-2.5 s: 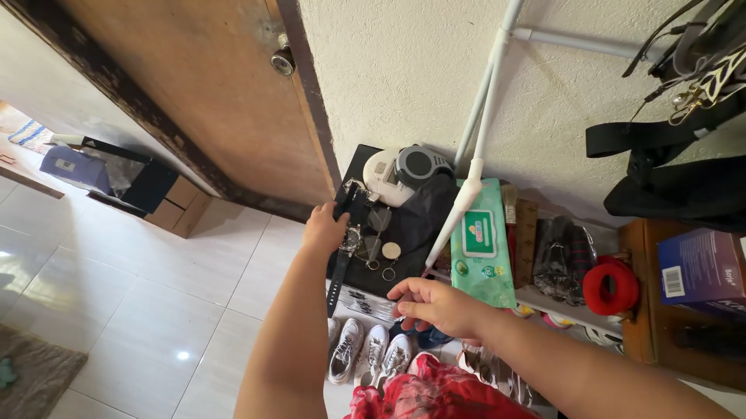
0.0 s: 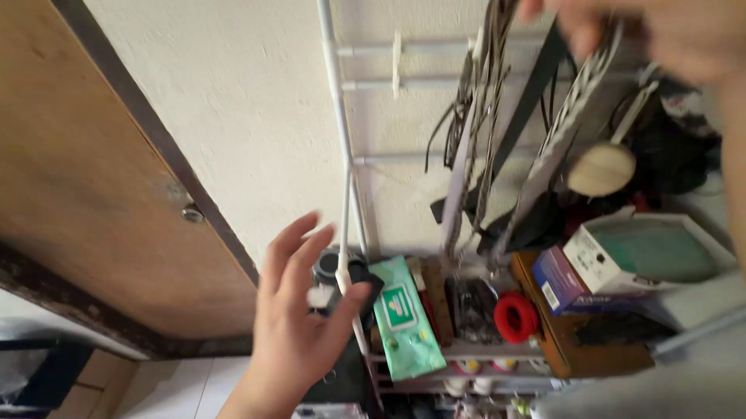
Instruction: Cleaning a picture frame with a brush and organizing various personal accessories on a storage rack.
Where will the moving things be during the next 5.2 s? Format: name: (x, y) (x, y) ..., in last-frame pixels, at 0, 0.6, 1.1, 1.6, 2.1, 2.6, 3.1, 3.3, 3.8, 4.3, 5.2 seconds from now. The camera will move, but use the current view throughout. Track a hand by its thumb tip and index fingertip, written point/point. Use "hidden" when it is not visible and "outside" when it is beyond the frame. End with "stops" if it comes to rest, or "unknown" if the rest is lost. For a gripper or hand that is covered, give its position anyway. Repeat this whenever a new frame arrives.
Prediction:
black and white patterned strap: hidden (532, 287) (500, 385) (488, 333) (464, 311) (452, 296) (470, 321) (472, 321) (477, 321) (549, 309) (549, 309)
black sling bag: (522, 227) (522, 227) (522, 227) (522, 227) (522, 227) (522, 227) (522, 227) (522, 227) (522, 227) (522, 227) (495, 235)
left hand: (360, 287)/(326, 228) (552, 337)/(551, 322) (460, 304)/(476, 311) (472, 287)/(459, 280) (455, 288)/(438, 252) (459, 317)/(451, 285) (455, 298)/(451, 286) (454, 299)/(454, 280) (457, 297)/(458, 279) (529, 247)/(525, 228) (555, 27)/outside

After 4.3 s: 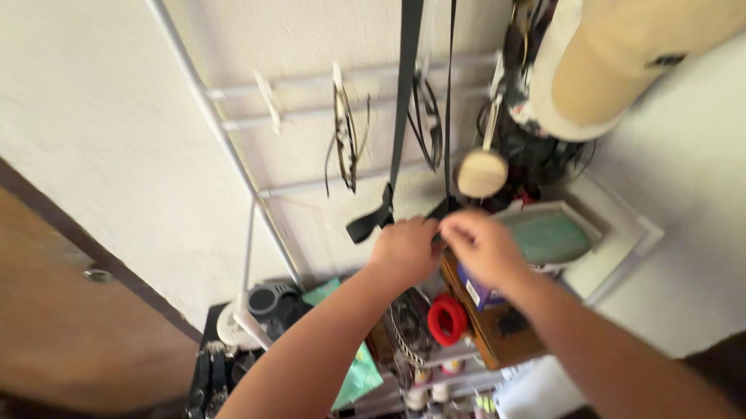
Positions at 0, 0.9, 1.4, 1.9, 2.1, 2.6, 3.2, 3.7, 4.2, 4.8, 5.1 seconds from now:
black sling bag: (441, 215) (414, 243) (409, 243) (440, 324) (445, 378) (450, 370) (434, 366) (408, 324) (379, 311) (394, 317) (390, 317)
black sunglasses: (428, 122) (428, 122) (428, 122) (428, 122) (428, 122) (428, 122) (428, 122) (428, 122) (428, 122) (428, 122) (401, 129)
left hand: (438, 249)/(432, 232) (402, 52)/(403, 6) outside (505, 138)/(453, 54) (511, 208)/(496, 206) (423, 224)/(469, 226) (390, 224)/(420, 213) (386, 319)/(384, 310) (356, 321)/(329, 287) (388, 303)/(372, 278) (366, 232)/(354, 217)
right hand: (445, 234)/(444, 229) (426, 2)/(427, 8) outside outside/(519, 46) (508, 135)/(490, 129) outside/(456, 395) (442, 358)/(446, 348) (415, 296)/(413, 291) (394, 297)/(401, 271) (458, 124)/(449, 127) (414, 125)/(413, 129)

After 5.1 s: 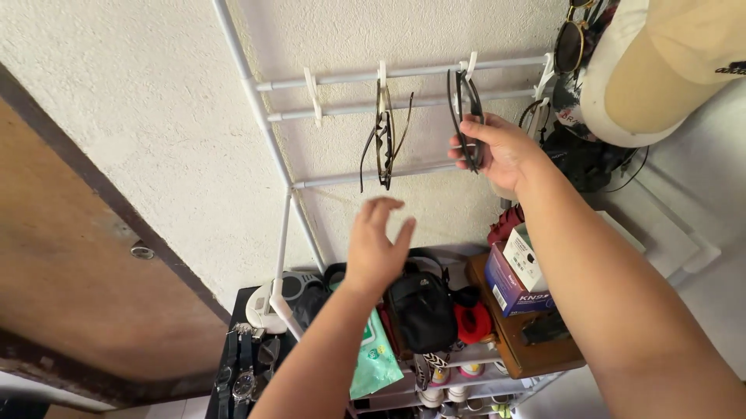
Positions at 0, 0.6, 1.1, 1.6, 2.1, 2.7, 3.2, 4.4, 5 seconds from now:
black sunglasses: (467, 120) (516, 72) (473, 290) (481, 309) (477, 309) (442, 321) (384, 300) hidden hidden
bunch of thin-framed eyeglasses: (384, 134) (384, 134) (386, 134) (387, 139) (393, 121) (398, 299) (349, 336) (334, 323) (361, 310)
green wet wipes pack: (373, 353) (373, 353) (373, 353) (373, 353) (373, 353) (373, 353) (373, 353) (379, 337) (549, 345)
left hand: (413, 223)/(402, 207) (397, 195)/(383, 179) (403, 152)/(362, 132) (406, 161)/(384, 142) (413, 117)/(390, 101) (412, 317)/(406, 297) (370, 348)/(360, 332) (349, 332)/(350, 320) (382, 328)/(349, 316)
right hand: (469, 117)/(466, 121) (516, 59)/(510, 64) (464, 276)/(463, 283) (469, 297)/(466, 298) (472, 298)/(466, 300) (439, 310)/(437, 306) (385, 313)/(398, 288) (426, 328)/(411, 310) (656, 337)/(602, 301)

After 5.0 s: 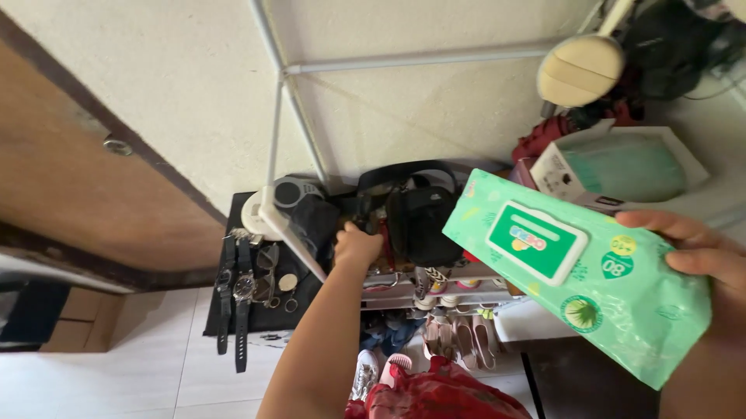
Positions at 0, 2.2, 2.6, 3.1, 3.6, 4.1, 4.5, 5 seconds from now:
green wet wipes pack: (574, 268) (364, 222) (292, 170) (200, 155) (371, 225) (398, 225) (448, 205) (459, 207)
tan baseball cap: hidden hidden hidden (460, 206) (461, 211) (474, 214) (447, 189) (447, 189)
left hand: (381, 238)/(349, 225) (347, 236)/(349, 212) (302, 215)/(286, 181) (263, 234)/(205, 200) (377, 248)/(357, 227) (400, 240)/(388, 217) (449, 232)/(433, 192) (465, 234)/(444, 205)

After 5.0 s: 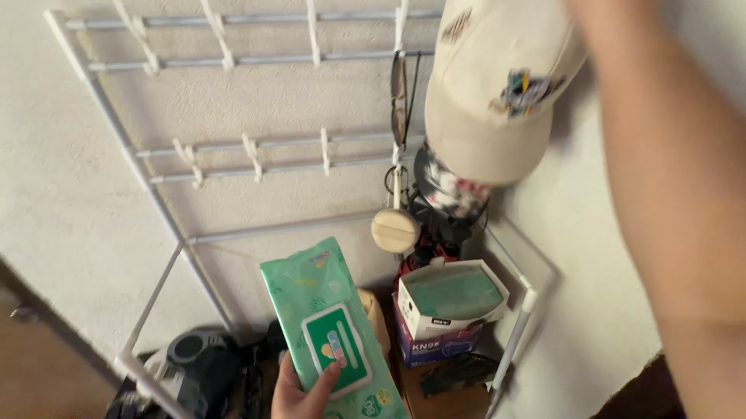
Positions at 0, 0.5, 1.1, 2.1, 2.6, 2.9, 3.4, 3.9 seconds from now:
green wet wipes pack: (331, 340) (228, 388) (174, 412) (222, 382) (224, 375) (214, 383) (173, 409) outside
cream cap with duck logo: (470, 143) (450, 193) (358, 320) (353, 387) stops
red, black and white patterned caps: (452, 186) (452, 186) (452, 186) (480, 129) (436, 206) (409, 253) (363, 332) (366, 314)
left hand: (335, 365)/(319, 340) (239, 412)/(217, 390) outside (226, 412)/(207, 382) (228, 406)/(208, 379) (219, 411)/(204, 382) outside/(165, 418) outside

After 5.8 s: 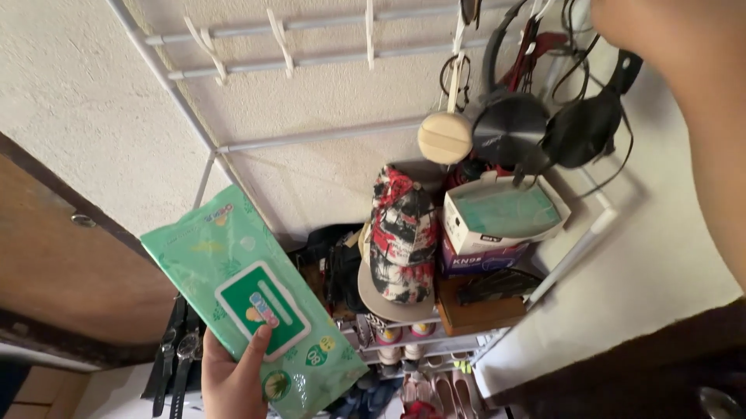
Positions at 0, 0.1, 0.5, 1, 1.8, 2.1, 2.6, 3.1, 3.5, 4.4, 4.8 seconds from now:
green wet wipes pack: (253, 305) (255, 307) (236, 311) (183, 342) (180, 336) (181, 338) (196, 334) (227, 310) (231, 312) (242, 318) (243, 322)
black Sony headphones: hidden (530, 135) (386, 235) (327, 248) (324, 251) (323, 251) (311, 256) (316, 259) stops
left hand: (267, 327)/(243, 301) (266, 327)/(245, 304) (245, 336)/(230, 315) (190, 367)/(175, 349) (186, 359)/(176, 339) (186, 362)/(176, 342) (200, 355)/(189, 335) (231, 336)/(212, 307) (238, 336)/(220, 309) (251, 343)/(231, 318) (253, 349)/(233, 324)

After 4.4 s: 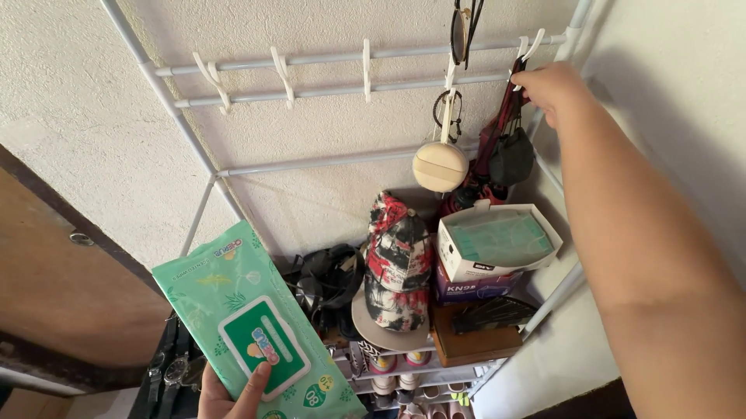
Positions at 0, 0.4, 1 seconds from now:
right hand: (514, 79)/(521, 86) (515, 71)/(525, 73) (524, 62)/(525, 66)

